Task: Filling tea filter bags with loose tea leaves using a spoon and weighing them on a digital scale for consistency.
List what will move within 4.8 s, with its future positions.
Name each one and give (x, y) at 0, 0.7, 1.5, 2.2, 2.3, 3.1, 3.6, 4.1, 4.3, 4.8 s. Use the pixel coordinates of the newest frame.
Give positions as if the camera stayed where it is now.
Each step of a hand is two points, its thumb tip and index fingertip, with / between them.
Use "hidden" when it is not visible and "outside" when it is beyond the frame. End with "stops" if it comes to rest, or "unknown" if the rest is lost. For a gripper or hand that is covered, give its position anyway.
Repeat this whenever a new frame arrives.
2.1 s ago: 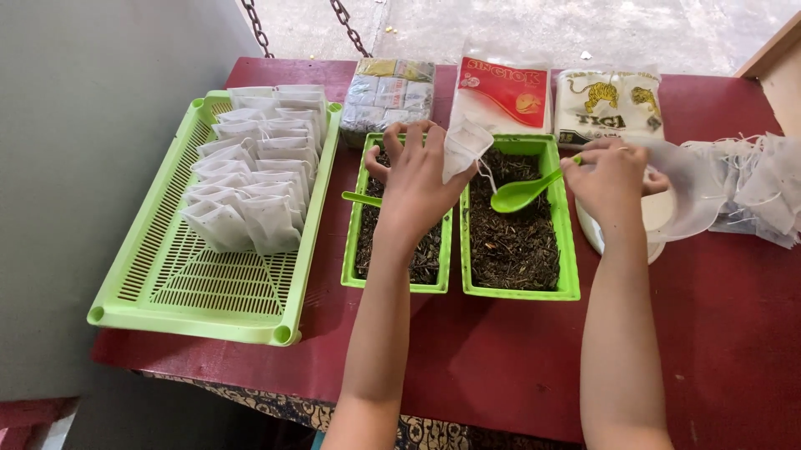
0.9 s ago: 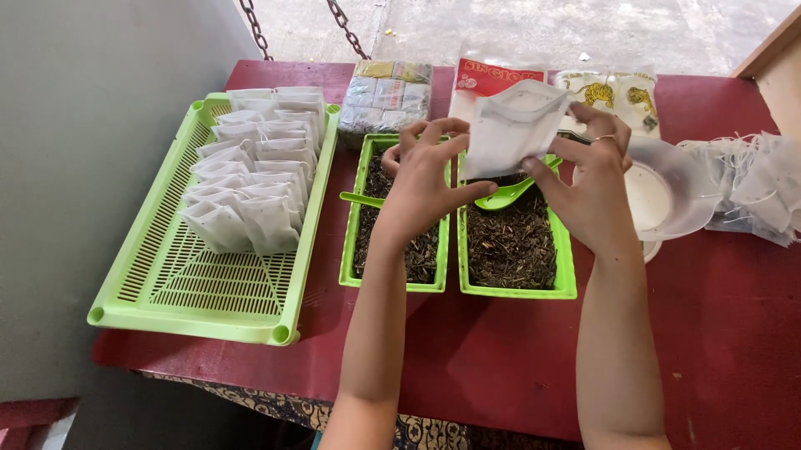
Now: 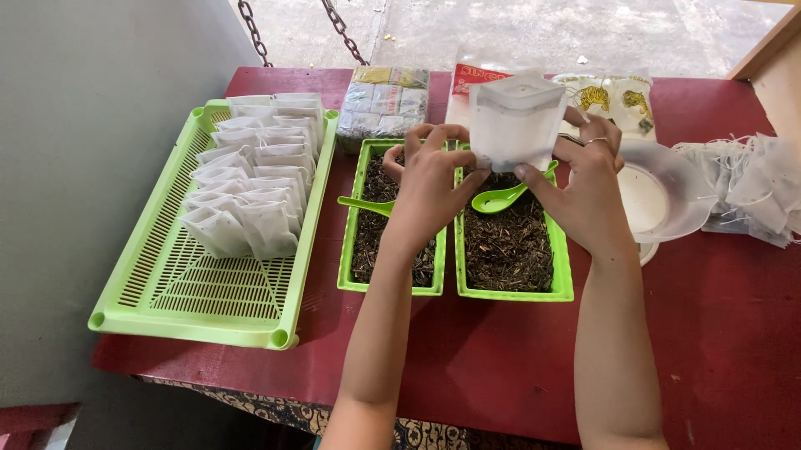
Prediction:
white drawstring tea filter bag: (514, 126) (506, 136) (525, 126) (506, 128) (505, 128) (526, 146) (511, 165) (506, 180) (509, 180) (508, 186)
left hand: (483, 175)/(480, 174) (500, 177)/(492, 162) (492, 179)/(487, 155) (502, 174)/(498, 158) (499, 178)/(495, 160) (495, 172)/(490, 164) (495, 176)/(491, 162) (493, 173)/(490, 165) (506, 183)/(494, 164) (504, 178)/(476, 131)

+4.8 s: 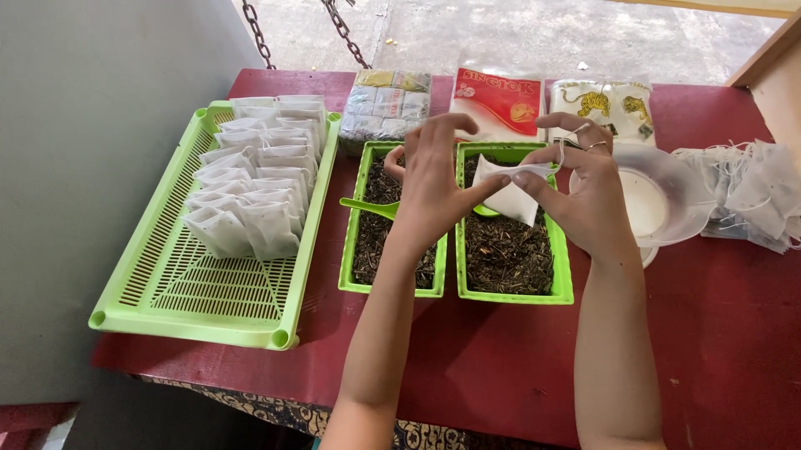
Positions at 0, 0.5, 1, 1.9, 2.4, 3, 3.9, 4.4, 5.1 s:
white drawstring tea filter bag: (509, 189) (504, 181) (498, 183) (508, 184) (507, 196) (505, 187) (503, 196) (503, 183) (497, 176)
left hand: (505, 181)/(478, 134) (486, 164)/(479, 158) (486, 166)/(484, 158) (499, 167)/(491, 159) (499, 173)/(493, 170) (493, 174)/(490, 170) (499, 176)/(498, 169) (492, 169)/(491, 165) (522, 223)/(505, 151)
right hand: (515, 179)/(524, 167) (535, 158)/(537, 144) (521, 172)/(515, 161) (527, 171)/(536, 162) (518, 176)/(540, 171) (525, 173)/(541, 162) (524, 172)/(528, 166) (526, 173)/(533, 159) (524, 168)/(530, 157)

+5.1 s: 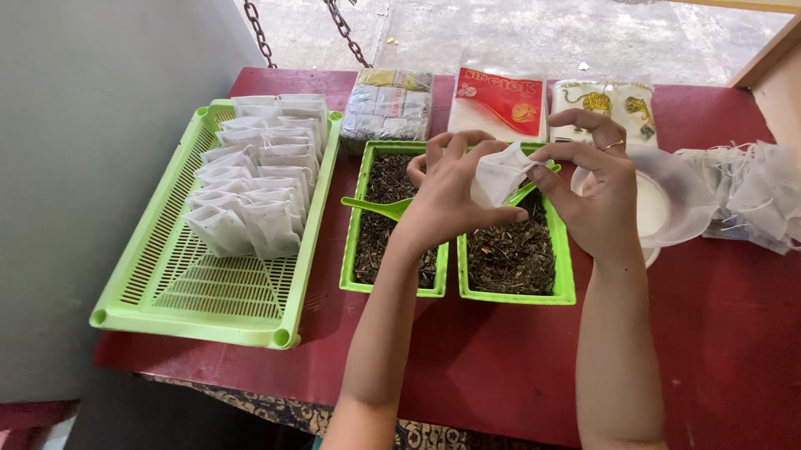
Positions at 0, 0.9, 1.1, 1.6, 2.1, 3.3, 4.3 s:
white drawstring tea filter bag: (499, 175) (491, 168) (485, 164) (487, 164) (489, 167) (478, 161) (482, 163)
green plastic spoon: (516, 196) (516, 196) (516, 196) (516, 196) (517, 198) (515, 172) (521, 195)
left hand: (525, 222)/(507, 150) (490, 198)/(483, 158) (484, 198)/(472, 153) (483, 197)/(473, 153) (486, 200)/(477, 153) (475, 192)/(463, 153) (478, 195)/(466, 151)
right hand: (526, 166)/(532, 156) (541, 159)/(541, 133) (552, 173)/(565, 146) (548, 185)/(556, 165) (557, 185)/(560, 172) (528, 175)/(526, 166) (541, 179)/(541, 177)

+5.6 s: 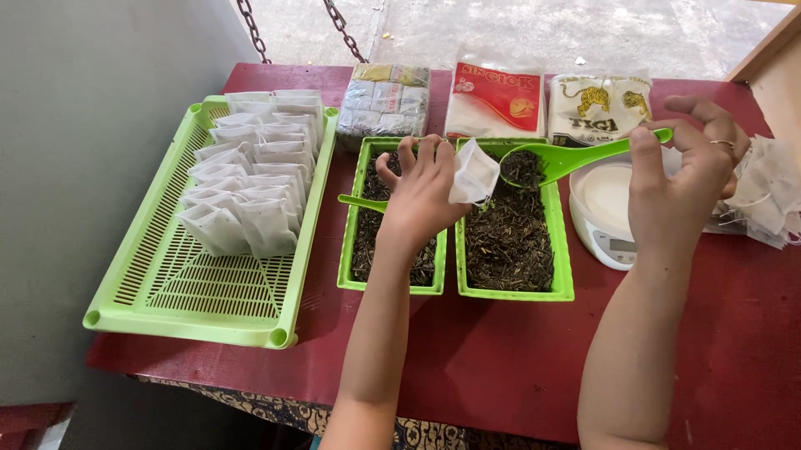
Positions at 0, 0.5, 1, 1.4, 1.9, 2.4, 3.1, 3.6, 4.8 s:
green plastic spoon: (566, 159) (558, 159) (545, 157) (534, 147) (563, 122) (519, 174) (500, 192) (521, 185) (542, 143)
left hand: (468, 208)/(451, 155) (478, 209)/(465, 173) (484, 210)/(465, 174) (480, 204)/(465, 172) (472, 199)/(459, 170) (468, 195)/(451, 166) (467, 196)/(451, 169) (468, 193)/(452, 170) (480, 209)/(466, 172)
right hand: (639, 131)/(633, 136) (617, 129)/(613, 143) (595, 139)/(580, 143) (581, 144)/(568, 147) (625, 135)/(607, 123) (538, 165)/(540, 160) (517, 185)/(514, 180) (551, 166)/(550, 166) (589, 143)/(582, 141)

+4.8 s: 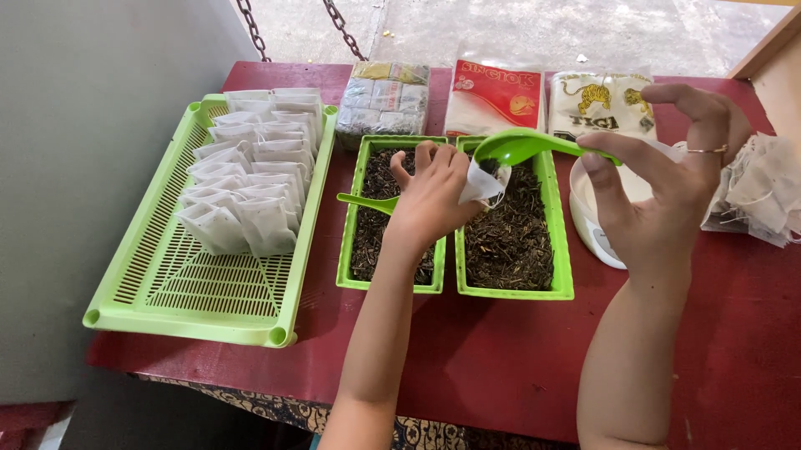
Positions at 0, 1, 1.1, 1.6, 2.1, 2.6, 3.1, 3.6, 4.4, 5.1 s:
white drawstring tea filter bag: (481, 183) (472, 149) (474, 146) (477, 140) (509, 129) (513, 135) (512, 150) (509, 165) (516, 125) (521, 131)
green plastic spoon: (538, 144) (515, 196) (509, 197) stops
left hand: (480, 209)/(465, 172) (470, 173)/(449, 151) (474, 169)/(453, 149) (490, 166)/(468, 142) (491, 182)/(483, 173) (496, 181)/(489, 167) (492, 186)/(489, 170) (491, 157)/(491, 158) (489, 152)/(487, 152) (495, 157)/(480, 165)
right hand: (589, 143)/(581, 141) (542, 177)/(550, 174) (537, 186)/(545, 159) (496, 175)/(506, 170) (518, 166)/(525, 157) (507, 183)/(514, 155) (523, 160)/(525, 140) (518, 172)/(523, 153) (531, 142)/(530, 140) (532, 154)/(548, 148)

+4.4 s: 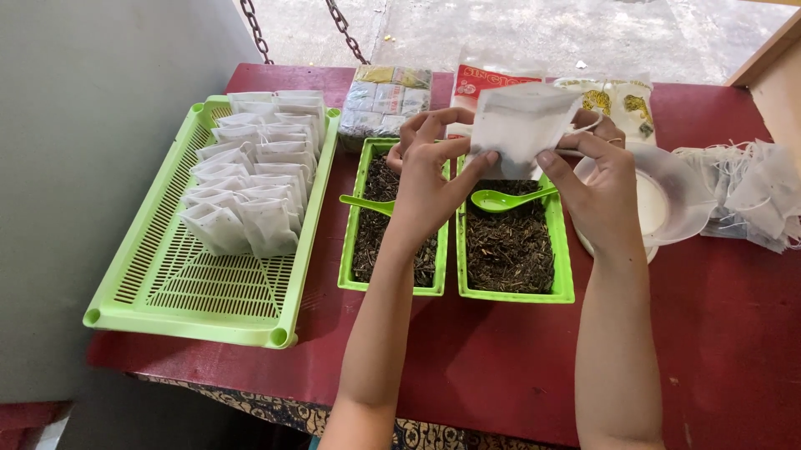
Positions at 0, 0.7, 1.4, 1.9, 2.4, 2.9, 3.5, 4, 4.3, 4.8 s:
white drawstring tea filter bag: (519, 130) (524, 136) (534, 150) (525, 146) (543, 144) (546, 154) (548, 166) (535, 157) (544, 161) (555, 150)
left hand: (491, 156)/(490, 156) (498, 161)/(483, 168) (503, 162)/(502, 156) (493, 153)/(493, 155) (510, 195)/(503, 155) (507, 194)/(509, 177) (515, 196)/(517, 178) (511, 189)/(501, 189) (516, 187)/(512, 183) (509, 172)/(511, 158)
right hand: (533, 146)/(533, 145) (535, 159)/(550, 153) (525, 159)/(543, 138) (549, 152)/(551, 143) (525, 166)/(533, 149) (518, 177)/(526, 144) (519, 182)/(538, 158) (521, 172)/(529, 152) (518, 180)/(530, 156) (542, 162)/(573, 120)

